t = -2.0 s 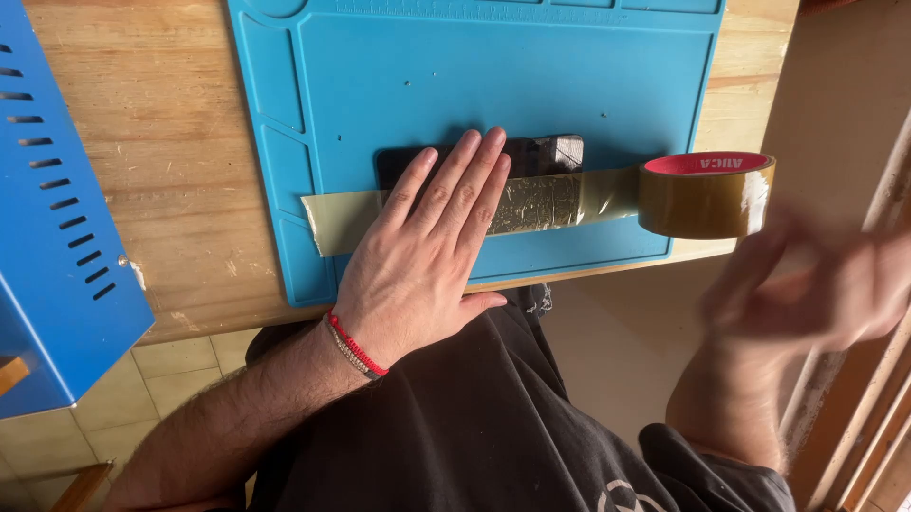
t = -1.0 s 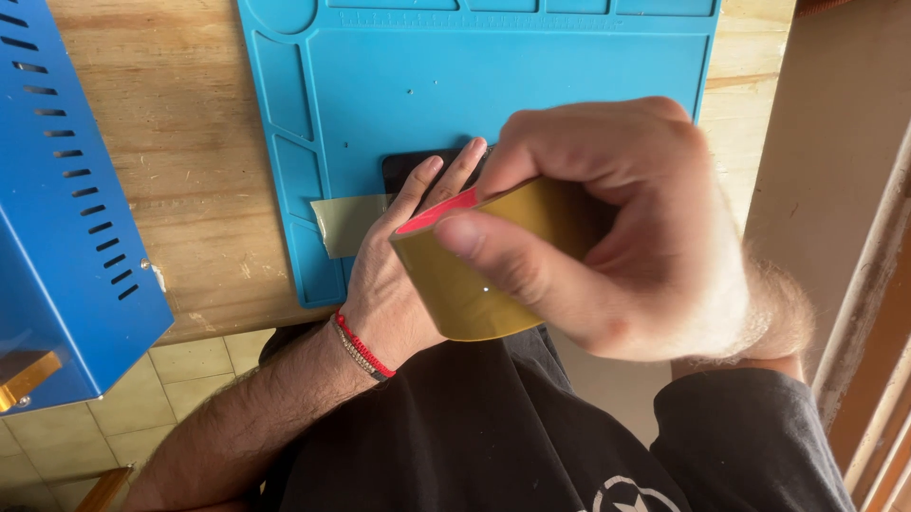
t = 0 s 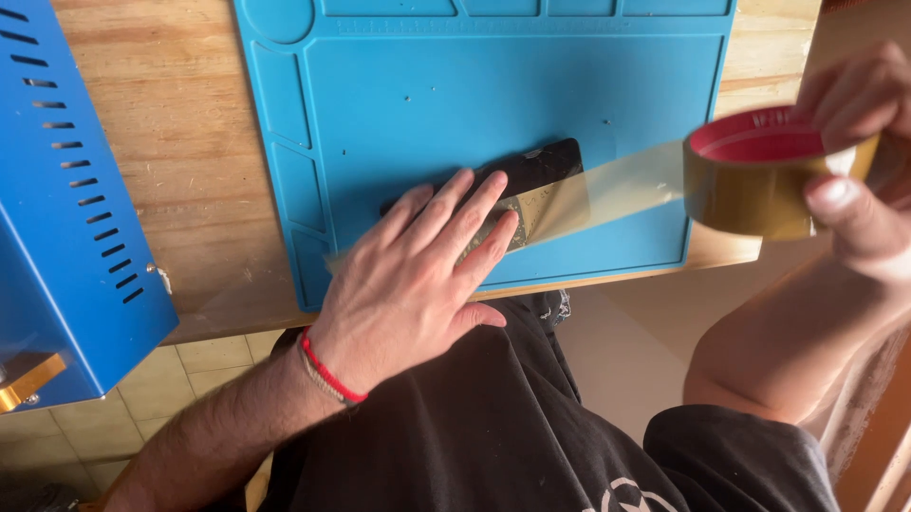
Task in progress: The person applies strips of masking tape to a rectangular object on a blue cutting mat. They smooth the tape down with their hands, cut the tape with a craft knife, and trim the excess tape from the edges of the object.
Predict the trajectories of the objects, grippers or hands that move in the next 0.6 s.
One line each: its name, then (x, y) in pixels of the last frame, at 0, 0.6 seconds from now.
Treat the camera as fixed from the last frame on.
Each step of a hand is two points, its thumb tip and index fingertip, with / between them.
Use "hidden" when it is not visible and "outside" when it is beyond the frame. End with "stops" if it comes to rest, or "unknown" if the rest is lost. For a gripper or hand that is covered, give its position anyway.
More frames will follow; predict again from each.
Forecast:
roll of brown tape with red core: (773, 174) (789, 205)
black cracked phone screen: (487, 210) (505, 190)
left hand: (501, 324)/(510, 216) (510, 275)/(527, 196)
right hand: (821, 183)/(837, 144) (786, 282)/(854, 184)

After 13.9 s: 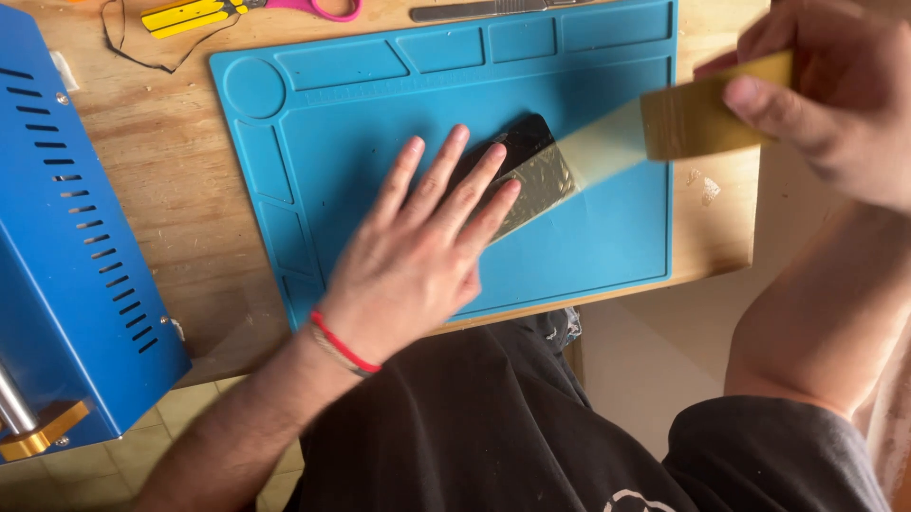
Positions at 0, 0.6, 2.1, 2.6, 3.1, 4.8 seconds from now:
roll of brown tape with red core: (719, 110) (681, 172) (681, 172) (681, 172) (681, 172) (710, 167)
black cracked phone screen: (487, 191) (422, 209) (422, 209) (422, 209) (422, 209) (442, 192)
metal scalpel craft knife: (498, 7) (498, 7) (495, 25) (548, 23) (621, 22) hidden
left hand: (472, 263)/(519, 183) (641, 287)/(645, 179) (616, 286)/(617, 199) (623, 283)/(626, 197) (624, 301)/(629, 192) (662, 307)/(698, 187)
right hand: (731, 92)/(741, 76) outside (534, 2)/(534, 8) unknown

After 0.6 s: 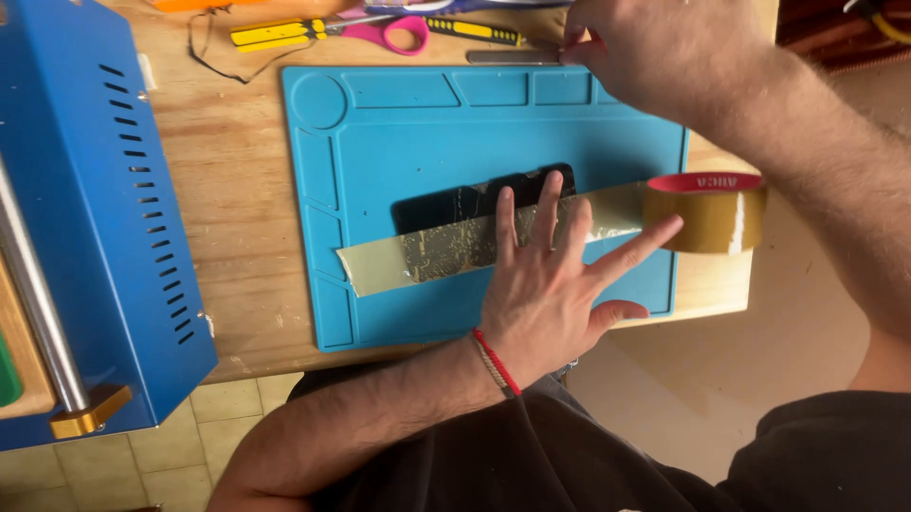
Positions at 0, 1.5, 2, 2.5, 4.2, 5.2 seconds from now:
roll of brown tape with red core: (705, 212) (705, 212) (705, 212) (705, 212) (716, 215) (675, 319)
metal scalpel craft knife: (524, 57) (527, 74) (578, 79) (646, 86) hidden hidden
left hand: (654, 317)/(664, 222) (627, 317)/(638, 237) (633, 314)/(645, 236) (638, 330)/(650, 232) (667, 339)/(712, 232) (567, 341)/(582, 241)
right hand: (575, 34)/(595, 33) (567, 60)/(567, 65) unknown

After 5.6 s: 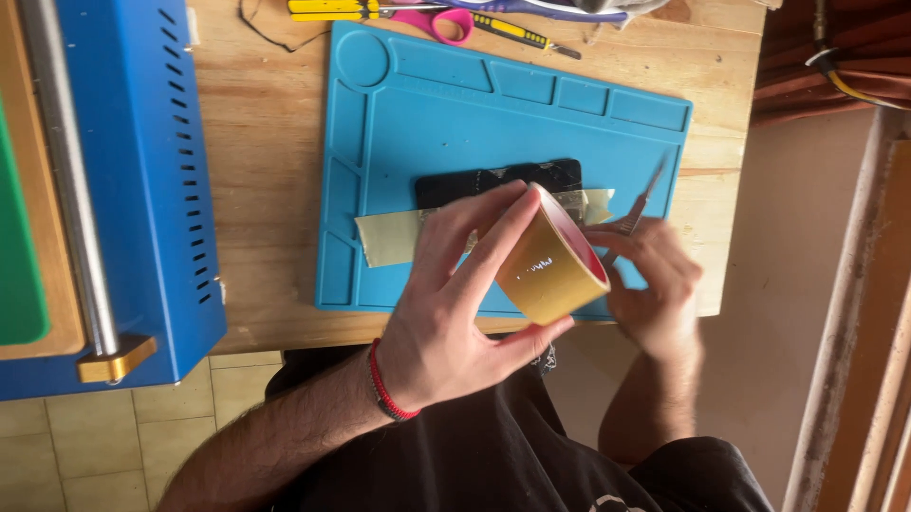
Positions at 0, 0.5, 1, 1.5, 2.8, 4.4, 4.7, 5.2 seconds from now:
roll of brown tape with red core: (548, 256) (555, 264) (572, 262) (575, 262) (593, 281) (741, 183) (715, 176) (694, 173)
metal scalpel craft knife: (636, 210) (617, 186) stops
left hand: (572, 309)/(533, 201) (573, 333)/(561, 217) (561, 274)/(575, 268) (566, 267)/(562, 278) (382, 320)/(405, 319) (355, 196)/(341, 195) (352, 199)/(344, 201) (361, 201)/(351, 200)
right hand: (600, 259)/(604, 233) (592, 319)/(587, 296) (593, 314)/(589, 312) (581, 316)/(580, 308) (576, 349)/(616, 321) (730, 180)/(712, 159) (682, 189)/(706, 171) (657, 186)/(698, 181)

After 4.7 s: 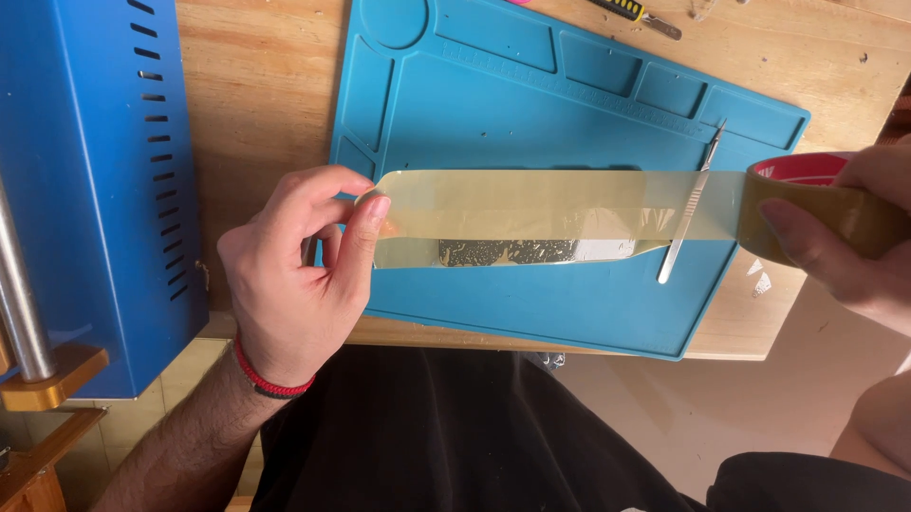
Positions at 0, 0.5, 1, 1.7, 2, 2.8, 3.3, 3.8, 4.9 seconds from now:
roll of brown tape with red core: (823, 209) (793, 199) (783, 199) (806, 193) (815, 164) (848, 161) hidden hidden (777, 209)
left hand: (373, 196)/(363, 197) (385, 196)/(373, 194) (388, 196)/(376, 194) (426, 210)/(370, 168) (491, 224)/(400, 150) (492, 228)/(384, 156) (435, 331)/(346, 204) (384, 247)/(376, 253) (393, 217)/(379, 238)
right hand: (778, 221)/(814, 203) (744, 210)/(800, 213) (732, 206)/(785, 217) (757, 180)/(816, 195) (757, 145)/(818, 143) (902, 121)/outside unknown

